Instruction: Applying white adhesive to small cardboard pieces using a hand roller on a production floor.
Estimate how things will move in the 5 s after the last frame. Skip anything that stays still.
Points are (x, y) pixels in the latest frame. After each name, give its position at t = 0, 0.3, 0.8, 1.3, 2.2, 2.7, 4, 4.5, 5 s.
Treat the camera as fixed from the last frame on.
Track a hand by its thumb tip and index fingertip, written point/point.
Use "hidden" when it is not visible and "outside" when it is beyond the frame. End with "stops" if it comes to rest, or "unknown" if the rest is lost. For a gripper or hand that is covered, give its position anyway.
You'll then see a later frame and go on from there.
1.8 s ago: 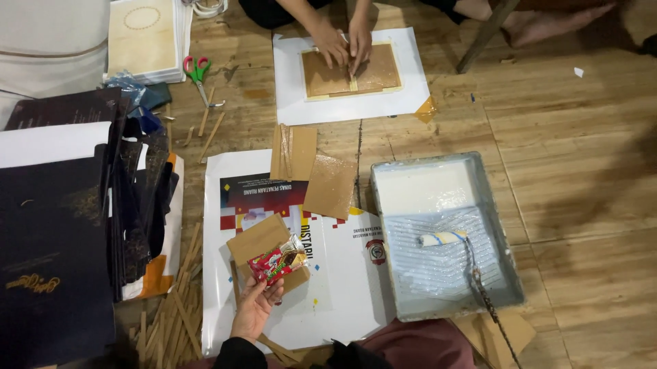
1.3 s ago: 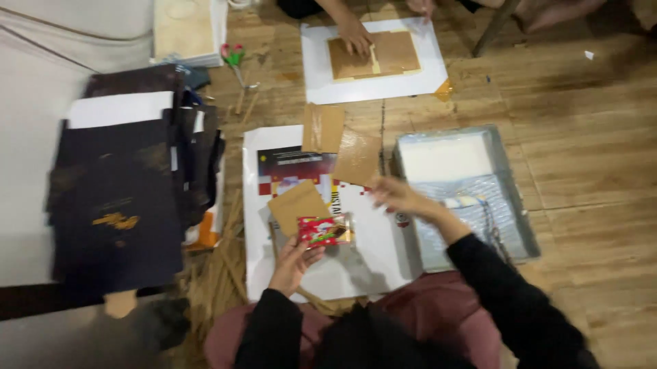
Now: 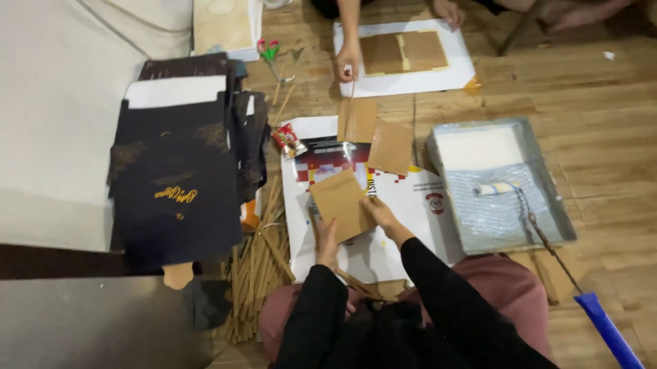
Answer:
stack of cardboard pieces: (342, 205) (359, 229) (390, 251) (370, 229) (349, 207) (350, 208) stops
paint roller with blue handle: (542, 238) (542, 238) (542, 238) (542, 238) (549, 241) (523, 211) (444, 225) (399, 214) (435, 242)
left hand: (336, 214)/(320, 215) (347, 234)/(332, 235) (385, 274)/(364, 237) (365, 246)/(339, 226) (356, 241)/(338, 234) (356, 243)/(342, 236) (355, 240)/(354, 243) (358, 242)/(356, 248) (359, 243)/(358, 252)
right hand: (363, 198)/(367, 199) (374, 232)/(381, 229) (400, 274)/(401, 239) (385, 251)/(385, 228) (558, 275)/(566, 260) (541, 235)/(528, 215) (484, 267)/(459, 234) (432, 242)/(406, 218) (476, 278)/(447, 247)

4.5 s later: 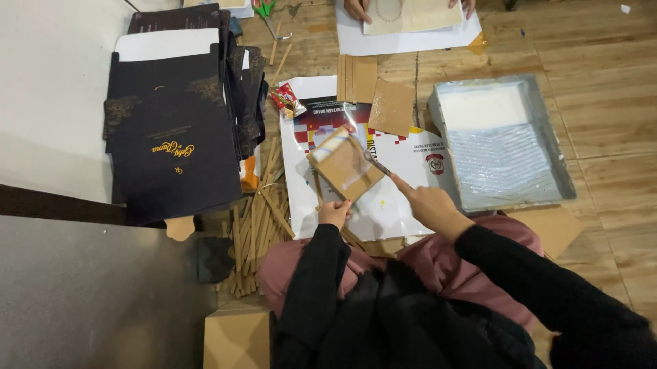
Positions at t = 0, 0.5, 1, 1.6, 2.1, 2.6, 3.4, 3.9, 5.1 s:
paint roller with blue handle: (388, 172) (425, 199) (422, 192) (382, 190) (374, 181) (399, 205) (410, 187) (424, 197) (520, 185)
left hand: (349, 202)/(347, 209) (349, 203)/(349, 212) (348, 205)/(347, 212) (348, 205)/(350, 213) (341, 219)/(338, 220) (291, 192)/(292, 190) (342, 205)/(338, 207) (341, 204)/(338, 205) (337, 199)/(325, 188)
right hand: (420, 199)/(395, 176) (462, 233)/(435, 203) (463, 225)/(431, 198) (420, 219)/(391, 192) (405, 208)/(381, 183) (434, 234)/(406, 209) (444, 214)/(417, 188) (462, 230)/(435, 203) (403, 170)/(396, 161)

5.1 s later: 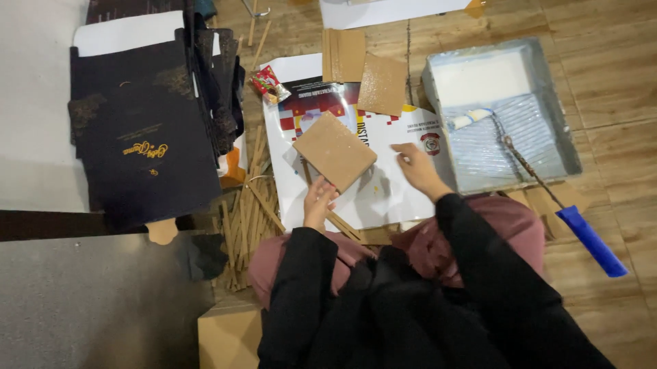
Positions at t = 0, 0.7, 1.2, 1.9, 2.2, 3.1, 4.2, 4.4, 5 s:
paint roller with blue handle: (532, 172) (532, 172) (532, 172) (532, 172) (532, 172) (532, 172) (535, 139) (534, 143) (550, 171)
brown cardboard piece: (335, 151) (335, 152) (343, 156) (343, 150) (325, 79) (292, 31) stops
left hand: (333, 189)/(321, 178) (336, 189)/(326, 182) (334, 192)/(326, 184) (323, 178)/(323, 172) (320, 171)/(313, 166) (327, 177)/(319, 173) (345, 188)/(347, 189) stops
right hand: (402, 158)/(394, 148) (375, 165)/(374, 160) (379, 171)/(379, 168) (383, 166)/(381, 165) (365, 102)/(366, 105) (478, 132)/(478, 127) (547, 168)/(539, 146) (549, 172)/(538, 150) (584, 212)/(566, 180)

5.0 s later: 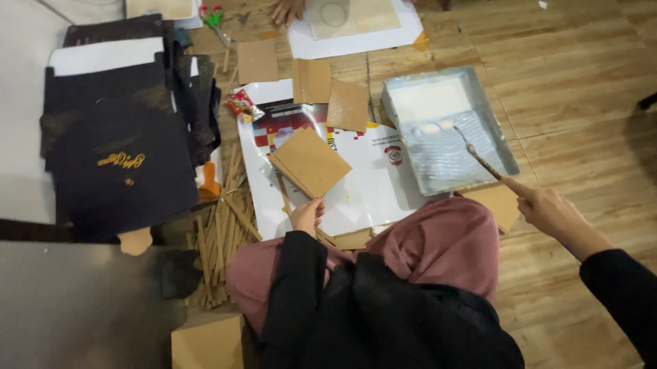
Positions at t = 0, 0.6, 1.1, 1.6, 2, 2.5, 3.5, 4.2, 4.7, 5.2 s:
paint roller with blue handle: (491, 170) (381, 181) (391, 193) (355, 162) (358, 185) (363, 196) (424, 213) (422, 223) (390, 186) (465, 147)
left hand: (316, 199)/(320, 201) (323, 201)/(322, 204) (320, 199)/(322, 202) (322, 201)/(322, 203) (321, 199)/(322, 203) (314, 207)/(315, 211) (295, 204)/(286, 205) (319, 205)/(318, 209) stops
right hand: (522, 202)/(505, 177) (421, 204)/(393, 181) (432, 223)/(407, 198) (383, 182)/(361, 161) (396, 211)/(369, 189) (403, 228)/(375, 200) (462, 246)/(437, 219) (463, 256)/(440, 232) (422, 213)/(399, 189) (481, 177)/(478, 145)

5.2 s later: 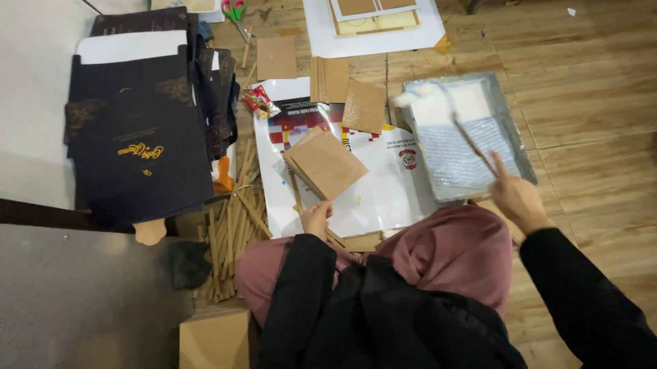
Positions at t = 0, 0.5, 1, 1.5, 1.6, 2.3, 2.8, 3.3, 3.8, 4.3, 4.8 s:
paint roller with blue handle: (479, 154) (507, 180) (500, 175) (500, 175) (500, 175) (500, 175) (500, 175) (500, 175) (513, 188) (522, 182) (497, 163)
brown cardboard piece: (328, 165) (331, 169) (338, 173) (340, 176) (341, 174) (380, 80) (390, 60) stops
left hand: (328, 203)/(328, 206) (326, 205)/(330, 208) (335, 211)/(335, 213) (337, 215)/(336, 214) (335, 214)/(336, 213) (322, 194)/(328, 191) (315, 185)/(323, 183) (319, 190)/(320, 185) (326, 195)/(328, 198) (320, 198)/(332, 207) (320, 196)/(327, 209)
right hand: (494, 186)/(493, 154) (512, 191)/(514, 181) (382, 179)/(377, 179) (381, 181)/(377, 180) (381, 182)/(378, 182) (406, 105)/(405, 107) (438, 60)/(435, 59) (476, 121)/(481, 107) (511, 217)/(526, 213) (522, 200)/(522, 182) (501, 182)/(492, 166)

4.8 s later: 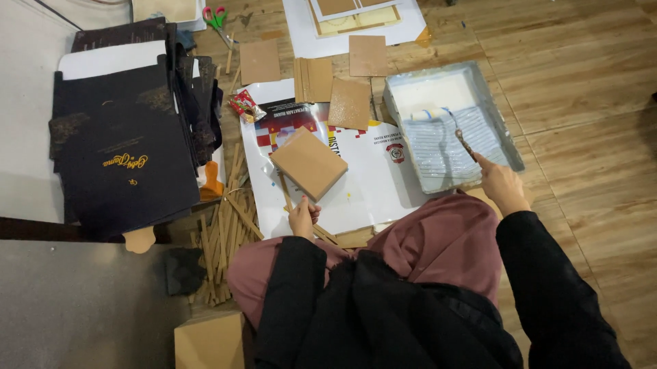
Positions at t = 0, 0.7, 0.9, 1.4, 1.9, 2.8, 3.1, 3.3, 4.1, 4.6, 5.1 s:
paint roller with blue handle: (471, 153) (487, 172) (435, 164) (361, 184) (331, 156) (383, 200) (342, 182) (330, 177) (389, 212) (332, 173) (399, 214)
left hand: (303, 198)/(311, 210) (315, 200)/(317, 206) (312, 199)/(317, 207) (313, 200)/(315, 209) (316, 201)/(317, 209) (333, 224)/(335, 225) (342, 228)/(337, 230) (344, 228)/(338, 229) (338, 243)/(330, 243) (335, 237)/(329, 239) (334, 239)/(329, 242)
right hand: (484, 171)/(474, 156) (517, 195)/(503, 174) (469, 190)/(456, 160) (412, 207)/(386, 186) (380, 177)/(353, 161) (425, 223)/(394, 200) (378, 198)/(350, 180) (361, 191)/(338, 175) (433, 238)/(409, 218) (368, 189)/(345, 173) (439, 241)/(417, 218)

